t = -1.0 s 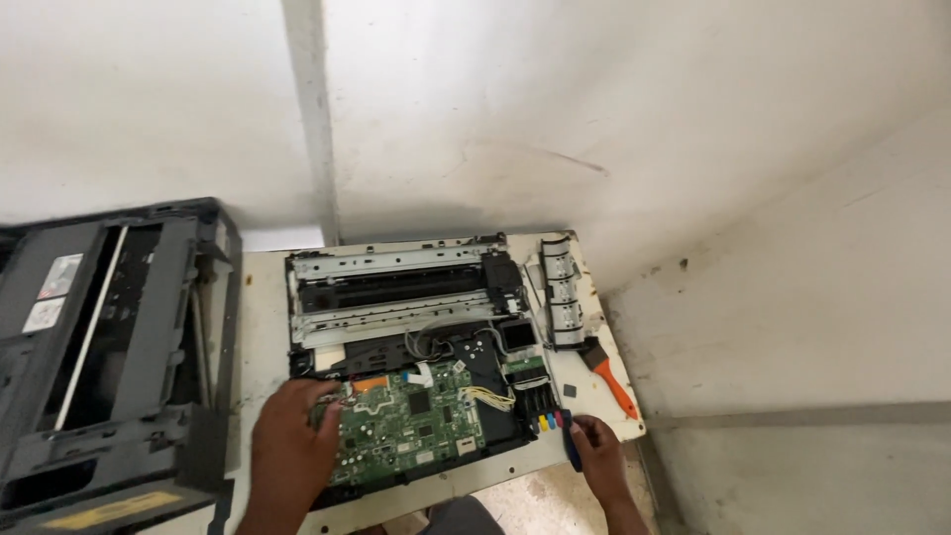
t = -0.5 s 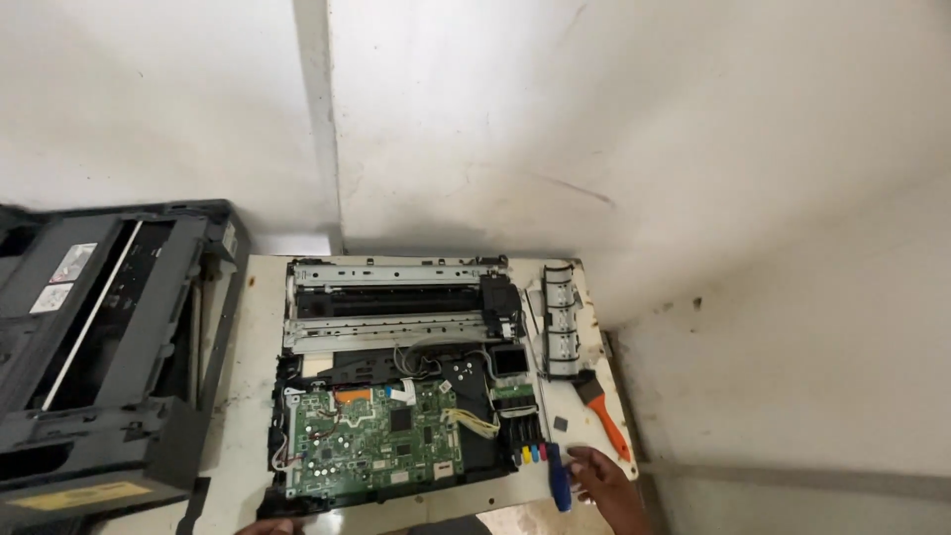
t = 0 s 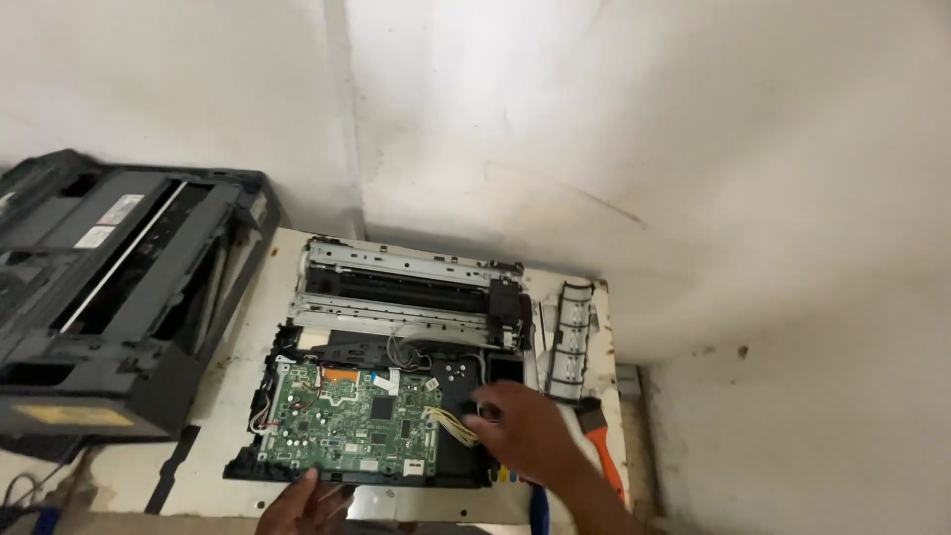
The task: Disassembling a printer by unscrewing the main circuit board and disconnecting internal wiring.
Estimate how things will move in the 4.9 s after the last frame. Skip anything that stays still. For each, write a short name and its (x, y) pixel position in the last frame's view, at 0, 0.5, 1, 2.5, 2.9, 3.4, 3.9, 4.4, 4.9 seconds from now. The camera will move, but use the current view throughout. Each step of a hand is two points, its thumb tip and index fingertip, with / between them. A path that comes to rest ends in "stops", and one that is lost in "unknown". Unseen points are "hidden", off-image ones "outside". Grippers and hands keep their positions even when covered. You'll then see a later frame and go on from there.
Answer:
left hand: (312, 472)/(321, 495) (318, 456)/(321, 467) (330, 457)/(313, 493) (314, 370)/(315, 375) (297, 354)/(298, 360) (266, 416)/(276, 401) (265, 423)/(260, 431) (268, 423)/(268, 385) (319, 371)/(316, 364)
right hand: (470, 415)/(475, 401) (425, 389)/(435, 380) (428, 389)/(442, 393) (414, 394)/(414, 381) (417, 392)/(412, 373) (405, 396)/(407, 371) (396, 395)/(405, 368) (402, 387)/(405, 369) (406, 390)/(410, 374)

